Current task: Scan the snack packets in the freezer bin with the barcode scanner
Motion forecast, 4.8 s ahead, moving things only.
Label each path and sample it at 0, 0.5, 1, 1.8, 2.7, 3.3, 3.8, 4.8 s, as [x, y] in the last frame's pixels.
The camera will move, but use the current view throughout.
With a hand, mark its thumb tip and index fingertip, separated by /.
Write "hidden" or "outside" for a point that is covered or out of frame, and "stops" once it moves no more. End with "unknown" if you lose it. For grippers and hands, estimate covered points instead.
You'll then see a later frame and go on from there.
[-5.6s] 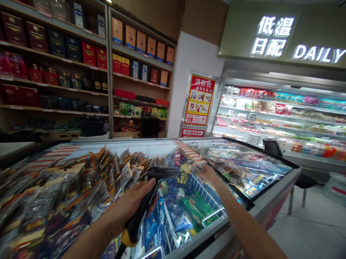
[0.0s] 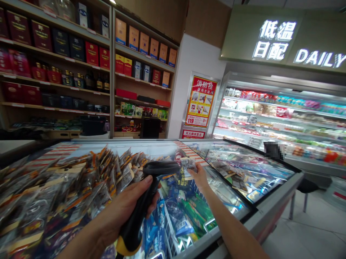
black and yellow barcode scanner: [146, 194] [140, 191] [144, 194] [166, 194] [188, 198] [187, 207] [189, 213] [181, 208]
clear snack packet: [188, 165] [178, 168] hidden hidden hidden hidden hidden hidden
left hand: [154, 179]/[159, 190] [150, 174]/[152, 191] [153, 179]/[155, 193] [174, 182]/[174, 195] [192, 183]/[195, 194] [195, 191]/[196, 202] [197, 192]/[197, 206] [188, 190]/[190, 203]
right hand: [188, 170]/[191, 166] [182, 166]/[180, 163] [201, 161]/[204, 160] [220, 169]/[224, 165] [209, 172]/[211, 170] [209, 175]/[210, 173] stops

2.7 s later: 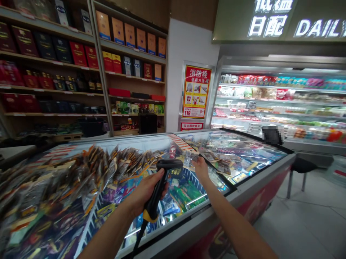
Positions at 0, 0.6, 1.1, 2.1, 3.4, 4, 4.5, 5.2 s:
black and yellow barcode scanner: [160, 183] [153, 190] [148, 194] [146, 191] [141, 183] [147, 187] [138, 197] [143, 192]
clear snack packet: [190, 160] [188, 165] [188, 164] [187, 165] [159, 176] hidden hidden hidden
clear snack packet: hidden hidden hidden hidden [206, 154] [208, 158] [188, 163] [186, 165]
left hand: [164, 170]/[168, 180] [160, 176]/[164, 185] [156, 176]/[160, 188] [153, 176]/[157, 187] [148, 173]/[150, 185] [153, 174]/[156, 187] [145, 179]/[146, 195] [148, 177]/[156, 185]
right hand: [192, 161]/[194, 159] [191, 163]/[194, 161] [191, 164]/[193, 161] [192, 165]/[194, 162] [209, 155]/[213, 155] [207, 158]/[209, 157] [188, 165]/[190, 161] [187, 167]/[189, 162]

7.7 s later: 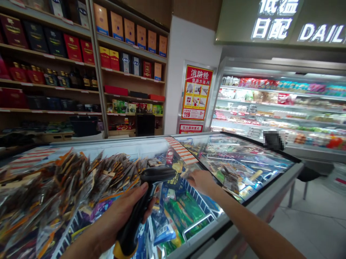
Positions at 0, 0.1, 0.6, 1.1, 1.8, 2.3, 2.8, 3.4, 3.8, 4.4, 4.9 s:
black and yellow barcode scanner: [143, 201] [138, 209] [114, 244] [115, 253] [107, 244] [101, 233] [120, 223] [143, 221] [131, 232] [116, 248] [114, 244]
clear snack packet: [189, 173] [188, 182] [188, 195] [183, 180] [184, 181] [176, 181] hidden hidden hidden hidden hidden
clear snack packet: hidden hidden hidden hidden hidden hidden hidden [201, 177] [194, 176] [177, 175] [181, 175]
left hand: [150, 185]/[156, 197] [145, 188]/[153, 200] [127, 215]/[135, 229] [128, 221]/[134, 240] [121, 210]/[133, 227] [117, 203]/[128, 214] [131, 198]/[137, 212] [152, 196]/[158, 210] [140, 205]/[150, 217] [127, 212]/[140, 227] [129, 209]/[136, 228]
right hand: [191, 177]/[193, 178] [186, 181]/[190, 178] [188, 199]/[194, 193] [185, 178]/[188, 177] [186, 179]/[189, 177] [179, 177]/[182, 170] [183, 171]/[187, 165] [209, 185]/[209, 179] [196, 183]/[198, 174] [178, 179]/[179, 173] [181, 180]/[182, 175]

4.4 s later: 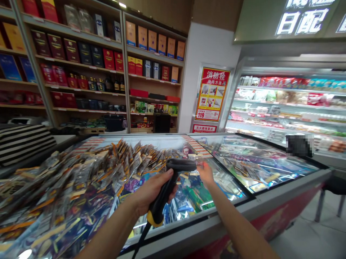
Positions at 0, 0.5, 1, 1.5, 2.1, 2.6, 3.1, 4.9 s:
black and yellow barcode scanner: [168, 187] [170, 181] [169, 178] [165, 178] [167, 178] [185, 180] [183, 183] [163, 183]
clear snack packet: hidden hidden hidden hidden hidden [236, 167] [219, 175] [193, 163]
left hand: [173, 170]/[178, 181] [176, 166]/[179, 178] [177, 164]/[178, 173] [173, 164]/[175, 174] [172, 165]/[174, 176] [190, 167]/[192, 177] [189, 170]/[190, 181] [169, 171]/[172, 183]

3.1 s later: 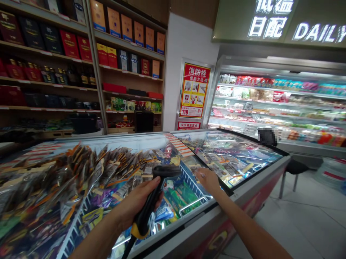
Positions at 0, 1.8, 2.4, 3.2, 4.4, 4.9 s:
black and yellow barcode scanner: [154, 194] [119, 204] [133, 172] [147, 181] [123, 185] [62, 210]
clear snack packet: [199, 175] [173, 165] hidden hidden hidden hidden
clear snack packet: hidden hidden hidden [208, 151] [170, 159] [145, 159]
left hand: [161, 178]/[163, 190] [128, 186]/[134, 201] [139, 160]/[145, 166] [149, 173]/[154, 184] [130, 170]/[134, 184] [73, 189]/[85, 201]
right hand: [197, 172]/[197, 174] [176, 161]/[177, 156] [189, 156]/[190, 152] [210, 153]/[210, 152] [173, 156]/[174, 152] [141, 160]/[154, 152]

